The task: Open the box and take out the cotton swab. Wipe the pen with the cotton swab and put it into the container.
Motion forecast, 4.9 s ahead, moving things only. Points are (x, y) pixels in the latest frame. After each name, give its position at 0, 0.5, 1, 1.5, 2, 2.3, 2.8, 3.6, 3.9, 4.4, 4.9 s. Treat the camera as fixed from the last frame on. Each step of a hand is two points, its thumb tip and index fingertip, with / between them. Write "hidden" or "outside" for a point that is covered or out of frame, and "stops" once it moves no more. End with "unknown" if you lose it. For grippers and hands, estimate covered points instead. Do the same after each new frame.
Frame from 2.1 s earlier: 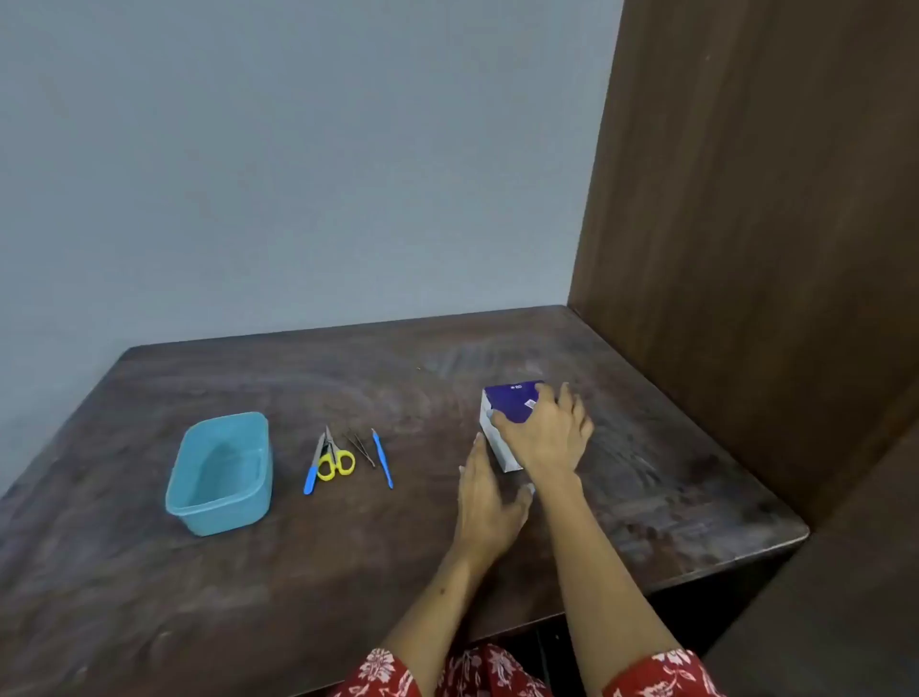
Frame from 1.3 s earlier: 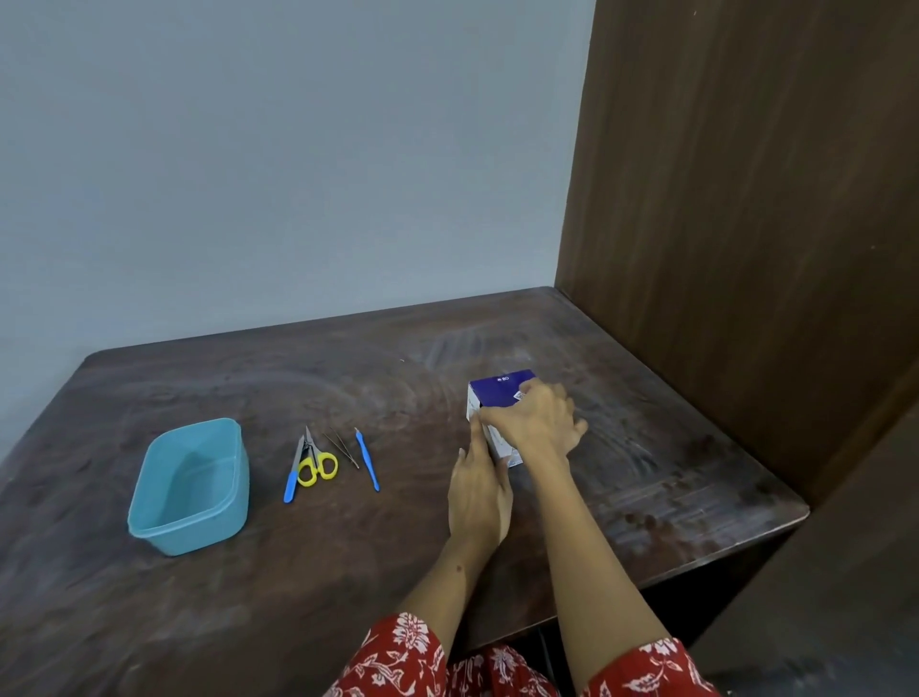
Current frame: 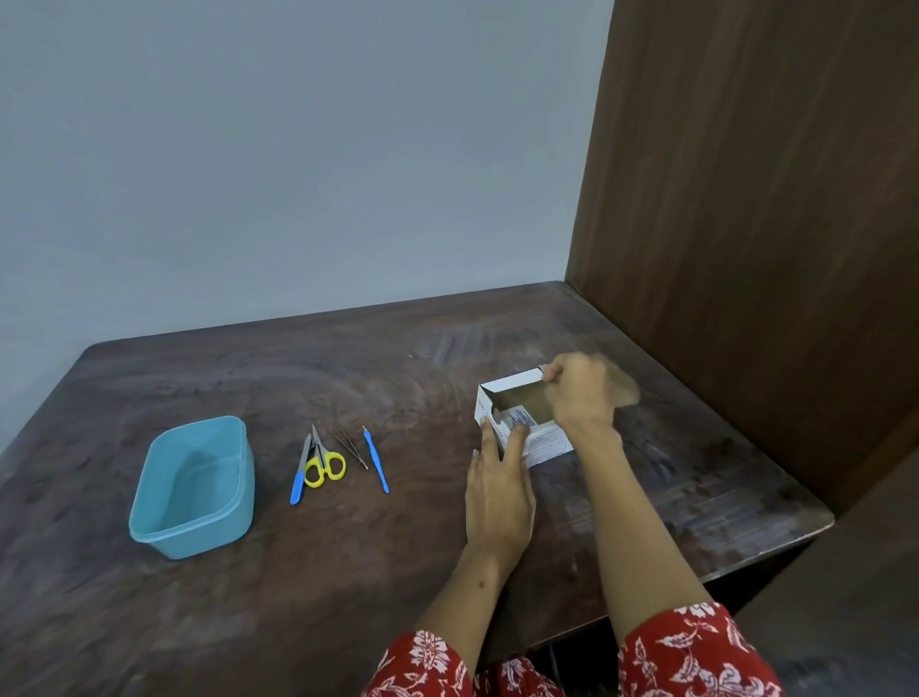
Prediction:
small white cotton swab pad: hidden hidden hidden (520, 378) (521, 377) (522, 375) (523, 374) (381, 436) (373, 424) (360, 404) (335, 414)
blue pen-like tool: (375, 458) (375, 458) (375, 458) (375, 458) (375, 458) (375, 458) (375, 458) (375, 458) (378, 456) (359, 404) (334, 412)
left hand: (517, 459)/(524, 424) (518, 454)/(521, 423) (517, 461)/(508, 411) (520, 462)/(507, 412) (517, 461)/(505, 411) (523, 466)/(505, 410) (520, 463)/(490, 413) (337, 493)/(340, 447) (331, 488)/(340, 435) (334, 458)/(324, 416) (328, 437)/(326, 403)
right hand: (559, 379)/(546, 374) (511, 411)/(522, 403) (517, 400)/(528, 394) (522, 385)/(525, 381) (675, 381)/(674, 372) (643, 346)/(613, 358) (513, 386)/(522, 378) (370, 441)/(384, 448) (369, 456)/(382, 456) (354, 416)/(354, 408) (336, 426)/(326, 416)

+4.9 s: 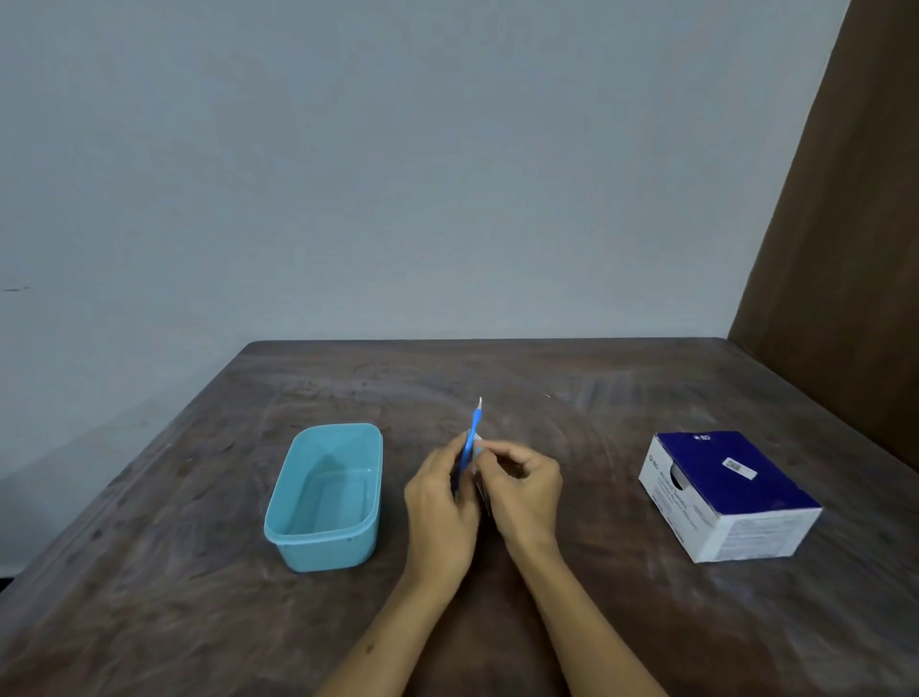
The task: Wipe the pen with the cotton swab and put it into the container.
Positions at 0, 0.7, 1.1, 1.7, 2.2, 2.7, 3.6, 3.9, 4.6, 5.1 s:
small white cotton swab pad: (480, 441) (473, 438) (475, 441) (484, 436) (479, 443) (478, 445) (502, 435) (503, 434) (496, 438) (485, 446)
blue pen-like tool: (470, 441) (472, 433) (480, 433) (486, 445) (481, 440) (481, 444) (484, 452) (484, 451) (497, 440) (490, 433)
left hand: (470, 467)/(474, 426) (471, 467)/(472, 444) (475, 482)/(480, 442) (473, 490)/(485, 461) (472, 489)/(484, 461) (468, 491)/(480, 462) (461, 494)/(475, 464) (461, 493)/(477, 464) (479, 489)/(486, 464) (471, 488)/(483, 465)
right hand: (477, 455)/(471, 442) (482, 442)/(470, 443) (479, 448)/(482, 433) (486, 446)/(486, 438) (481, 452)/(481, 444) (483, 453)/(482, 443) (504, 441)/(502, 435) (504, 441)/(502, 435) (495, 443)/(497, 436) (484, 452)/(488, 445)

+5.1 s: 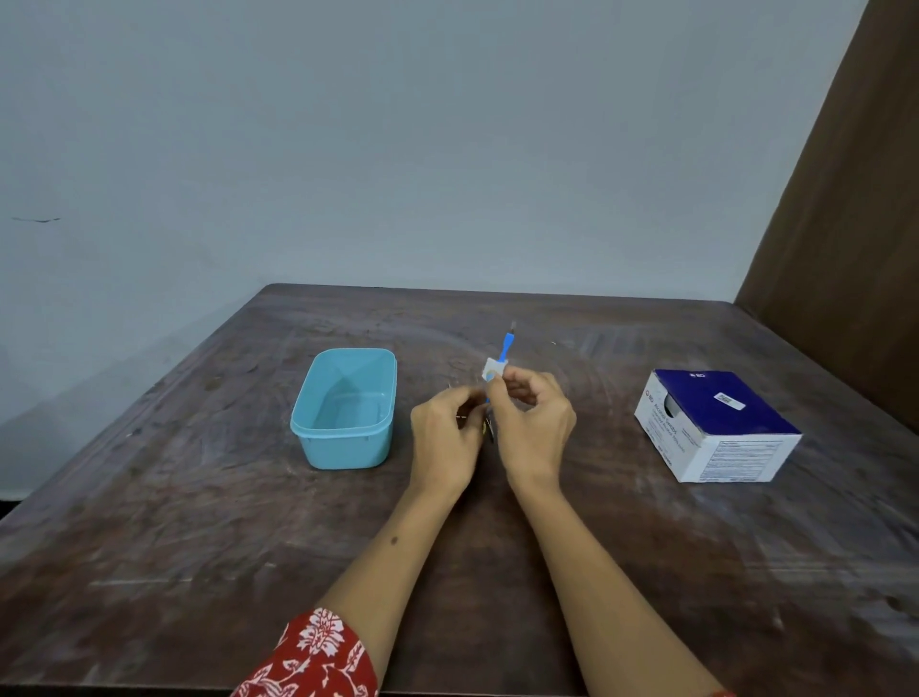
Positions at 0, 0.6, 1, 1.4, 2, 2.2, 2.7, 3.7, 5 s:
small white cotton swab pad: (492, 369) (490, 371) (488, 373) (497, 371) (484, 394) (480, 401) hidden hidden hidden
blue pen-like tool: (497, 368) (494, 367) (494, 363) (500, 373) (480, 380) (480, 386) (473, 383) stops
left hand: (477, 408)/(490, 388) (474, 407)/(486, 385) (474, 407)/(486, 388) (474, 406)/(479, 380) (476, 378)/(475, 365) (470, 375)/(469, 361) (461, 373)/(461, 362) stops
right hand: (491, 374)/(496, 369) (487, 375)/(488, 371) (486, 377)/(487, 374) (494, 378)/(499, 375) (476, 399)/(488, 397) (480, 406)/(487, 402) (478, 402)/(479, 401) (479, 409)/(478, 409) (479, 414)/(478, 413)

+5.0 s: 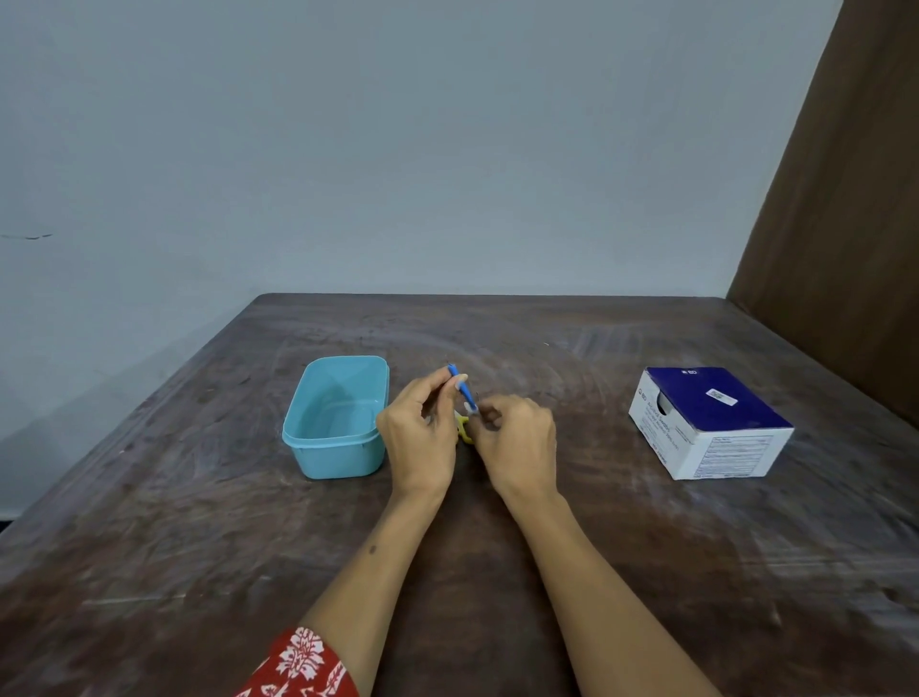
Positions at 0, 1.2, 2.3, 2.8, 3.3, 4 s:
small white cotton swab pad: hidden (473, 382) (498, 366) (486, 374) (512, 361) (497, 368)
blue pen-like tool: (465, 391) (472, 374) (487, 395) stops
left hand: (453, 377)/(450, 366) (465, 399)/(474, 373) (475, 414)/(483, 390) stops
right hand: (474, 418)/(472, 416) (473, 389)/(477, 369) (502, 370)/(502, 362) (491, 373)/(494, 363) (517, 367)/(517, 357) (501, 372)/(502, 362)

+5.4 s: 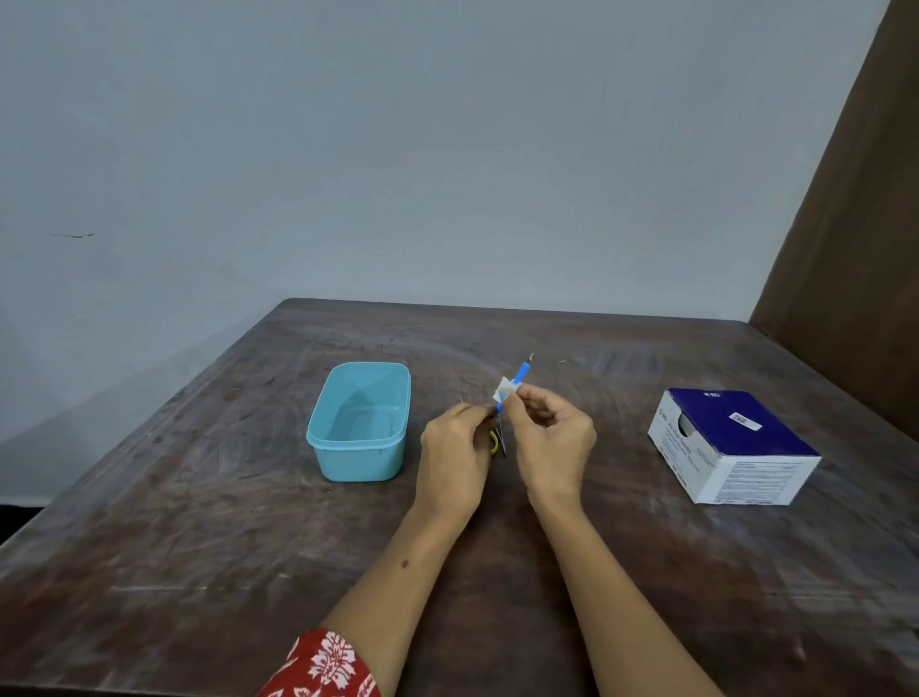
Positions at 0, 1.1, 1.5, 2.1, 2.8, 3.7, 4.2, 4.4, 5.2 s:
blue pen-like tool: (507, 394) (508, 395) (506, 393) (488, 397) stops
left hand: (483, 425)/(499, 404) (490, 426)/(504, 412) (489, 426)/(505, 416) (488, 392)/(484, 381) (481, 385)/(480, 373) (487, 395)/(485, 383) stops
right hand: (505, 392)/(510, 384) (508, 388)/(513, 381) (502, 389)/(505, 385) (490, 415)/(497, 411) (486, 416)/(493, 420) (488, 418)/(494, 431) stops

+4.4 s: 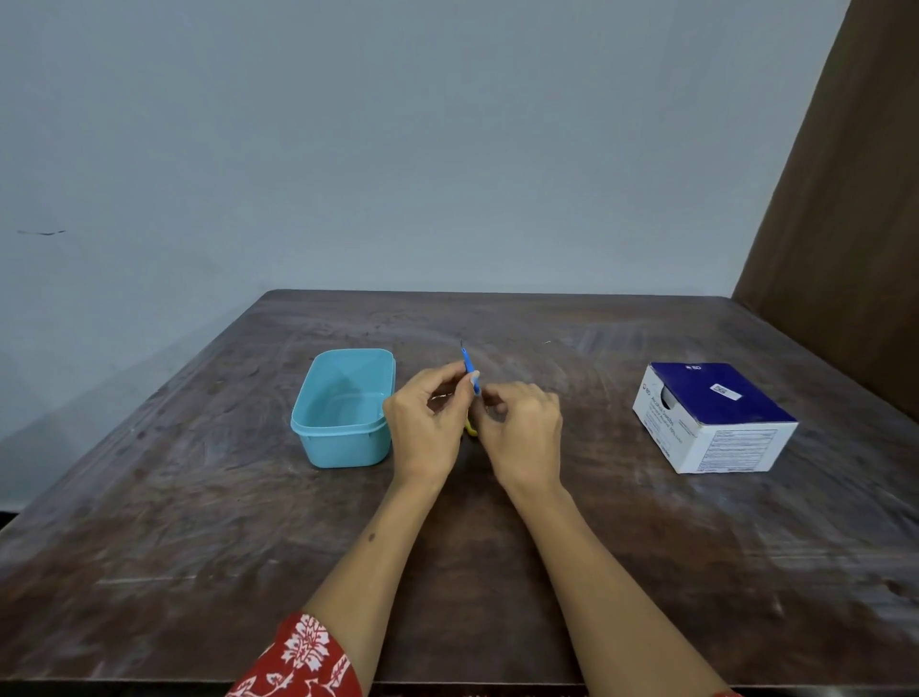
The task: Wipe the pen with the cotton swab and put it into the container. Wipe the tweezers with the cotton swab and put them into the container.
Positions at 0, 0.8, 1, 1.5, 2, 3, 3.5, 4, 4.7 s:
small white cotton swab pad: hidden hidden hidden hidden hidden (501, 380) (541, 378) (542, 376) (507, 384)
blue pen-like tool: (474, 379) (475, 380) (476, 382) (476, 381) (476, 379) (370, 405) stops
metal tweezers: (486, 418) (486, 418) (486, 418) (486, 418) (486, 418) (486, 418) (500, 392) (512, 369) (494, 372)
left hand: (470, 375)/(468, 360) (471, 373)/(468, 361) (471, 376)/(470, 364) (471, 374)/(470, 362) (473, 372)/(470, 358) (370, 401)/(354, 398) (497, 411)/(479, 406) (498, 378)/(494, 380) (487, 407)/(493, 383)
right hand: (474, 399)/(478, 409) (475, 405)/(479, 415) (474, 398)/(479, 415) (478, 407)/(479, 416) (480, 408)/(482, 413) (502, 383)/(505, 378) (545, 382)/(546, 367) (549, 381)/(547, 369) (512, 382)/(508, 370)

